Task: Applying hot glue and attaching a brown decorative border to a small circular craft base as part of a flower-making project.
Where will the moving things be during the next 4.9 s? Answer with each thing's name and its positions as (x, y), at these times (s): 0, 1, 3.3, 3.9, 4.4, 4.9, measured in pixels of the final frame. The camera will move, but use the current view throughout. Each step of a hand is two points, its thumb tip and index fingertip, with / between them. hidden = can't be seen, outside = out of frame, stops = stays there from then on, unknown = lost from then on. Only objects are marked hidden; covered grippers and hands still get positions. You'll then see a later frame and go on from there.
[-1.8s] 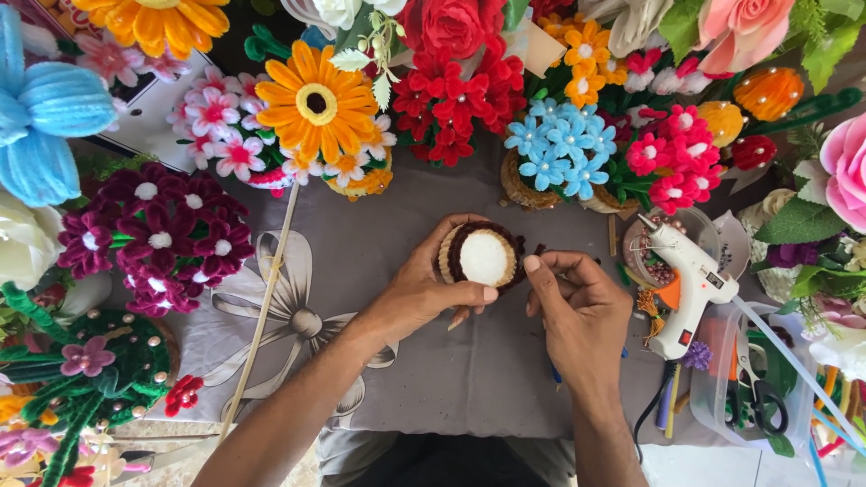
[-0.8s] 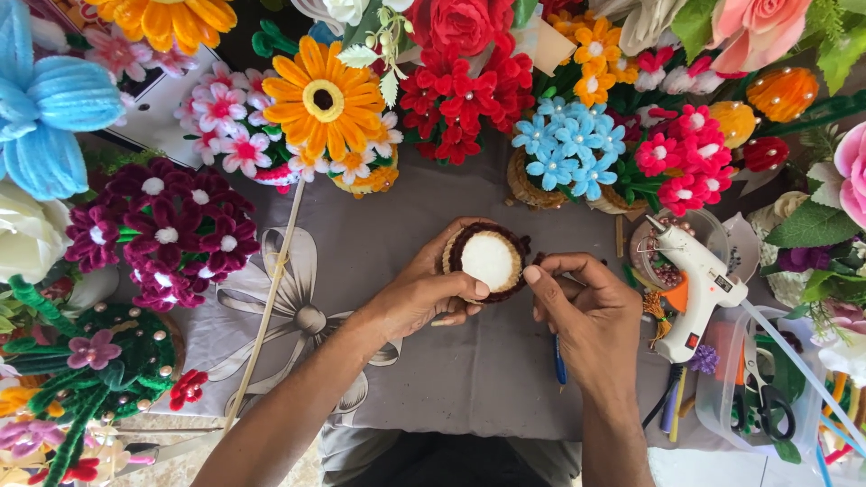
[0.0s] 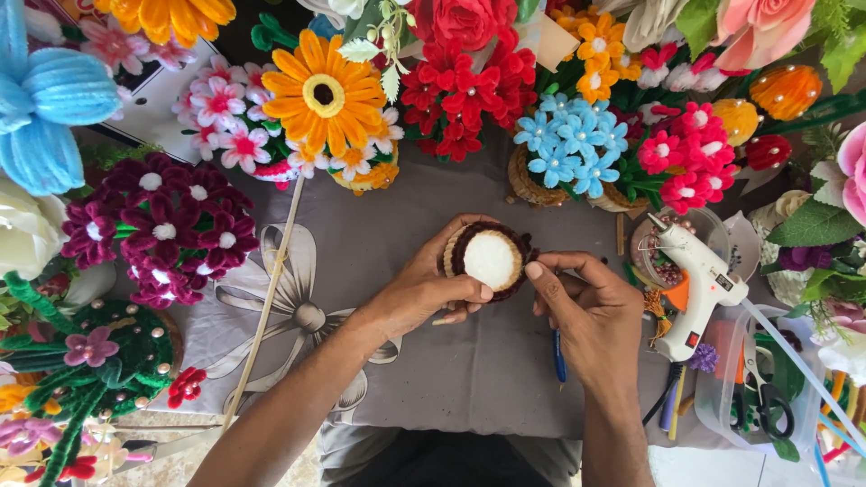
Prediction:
left hand: (488, 295)/(500, 229) (486, 271)/(499, 234) (456, 197)/(506, 255) (454, 217)/(464, 256) (472, 233)/(483, 283) (484, 248)/(498, 249)

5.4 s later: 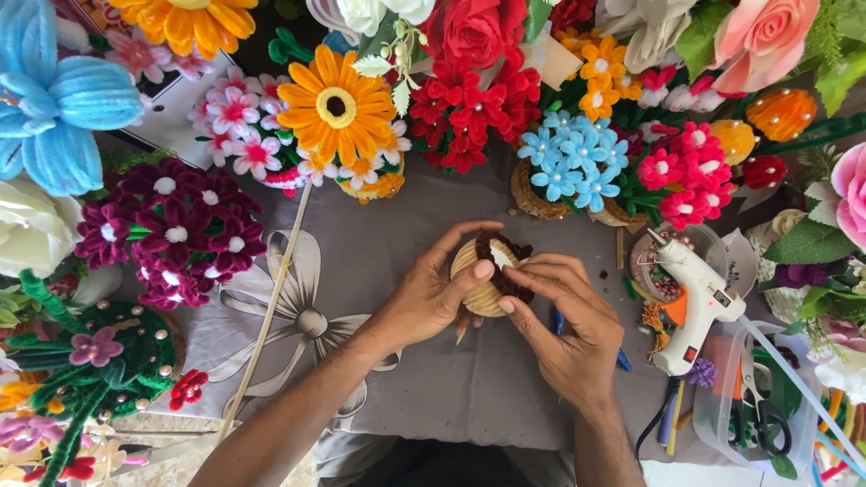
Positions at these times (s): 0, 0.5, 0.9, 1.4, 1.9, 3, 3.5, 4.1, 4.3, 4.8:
left hand: (491, 264)/(509, 235) (484, 248)/(510, 238) (487, 248)/(511, 242) (484, 240)/(506, 244) (487, 245)/(507, 247) (486, 243)/(502, 263) (487, 243)/(497, 266) (472, 228)/(506, 281) (473, 225)/(508, 284) (473, 223)/(501, 289)
right hand: (501, 302)/(510, 273) (494, 294)/(509, 260) (492, 295)/(505, 260) (497, 294)/(510, 260) (500, 290)/(510, 259) (507, 294)/(523, 255) (503, 292)/(509, 267) (520, 294)/(515, 273) (517, 292)/(511, 275) (518, 293)/(516, 269)

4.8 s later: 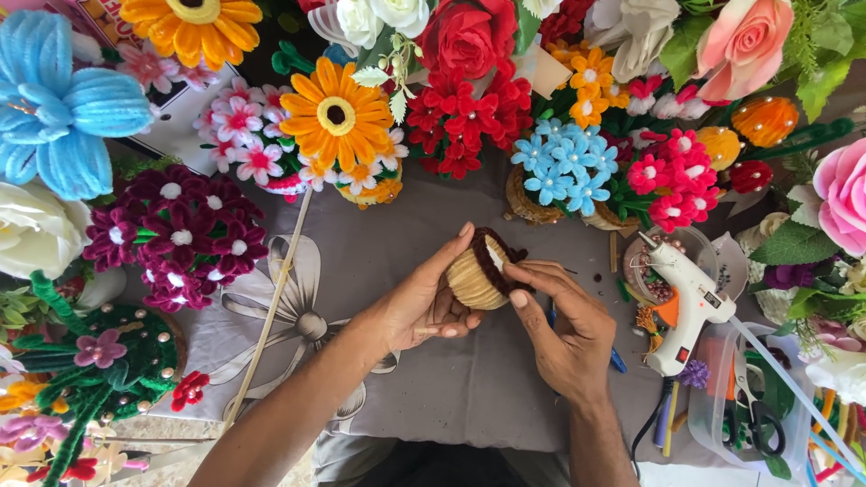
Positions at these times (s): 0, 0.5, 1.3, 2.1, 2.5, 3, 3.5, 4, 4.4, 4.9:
left hand: (470, 228)/(498, 292) (463, 217)/(487, 306) (491, 263)/(503, 255) (488, 261)/(505, 263) (485, 264)/(504, 260) (481, 284)/(491, 228) (483, 287)/(499, 250) (490, 305)/(501, 245) stops
right hand: (514, 295)/(512, 272) (496, 303)/(514, 268) (515, 290)/(516, 270) (522, 291)/(517, 274) (509, 300)/(515, 272) (498, 305)/(503, 283) (505, 300)/(501, 289) (508, 297)/(502, 286) (508, 296)/(499, 284) (511, 298)/(506, 278)

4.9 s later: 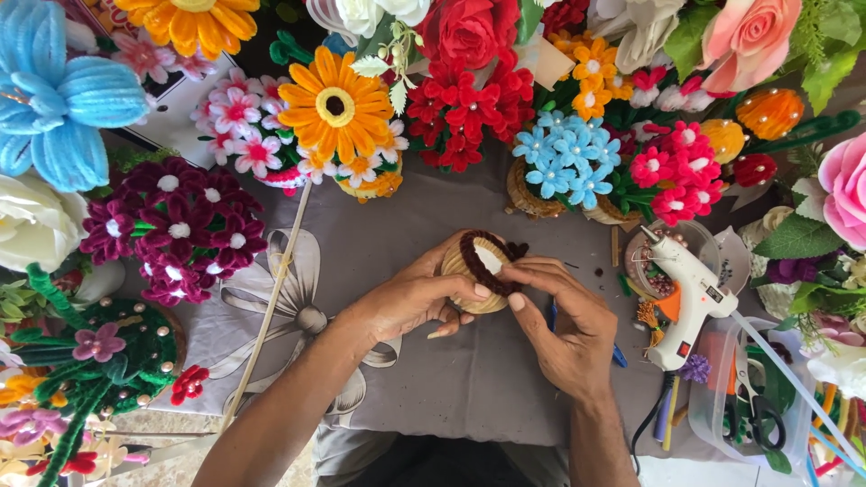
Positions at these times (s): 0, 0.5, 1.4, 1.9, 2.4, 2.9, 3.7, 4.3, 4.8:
small tan craft pot with brown rim: (479, 272) (479, 274) (481, 274) (483, 271) (471, 254) (471, 252) (471, 254) (475, 254) (478, 264)
left hand: (487, 296)/(498, 243) (489, 299)/(501, 246) (487, 297)/(502, 254) (487, 288)/(504, 241) (491, 288)/(477, 207) (490, 287)/(477, 205) (484, 286)/(480, 210) (490, 293)/(484, 217) (481, 282)/(499, 257)
right hand: (512, 291)/(507, 271) (511, 290)/(499, 278) (516, 293)/(509, 276) (510, 295)/(506, 282) (513, 286)/(516, 275) (508, 284)/(511, 278) (504, 280)/(507, 279) (510, 283)/(514, 280) (519, 292)/(526, 276)

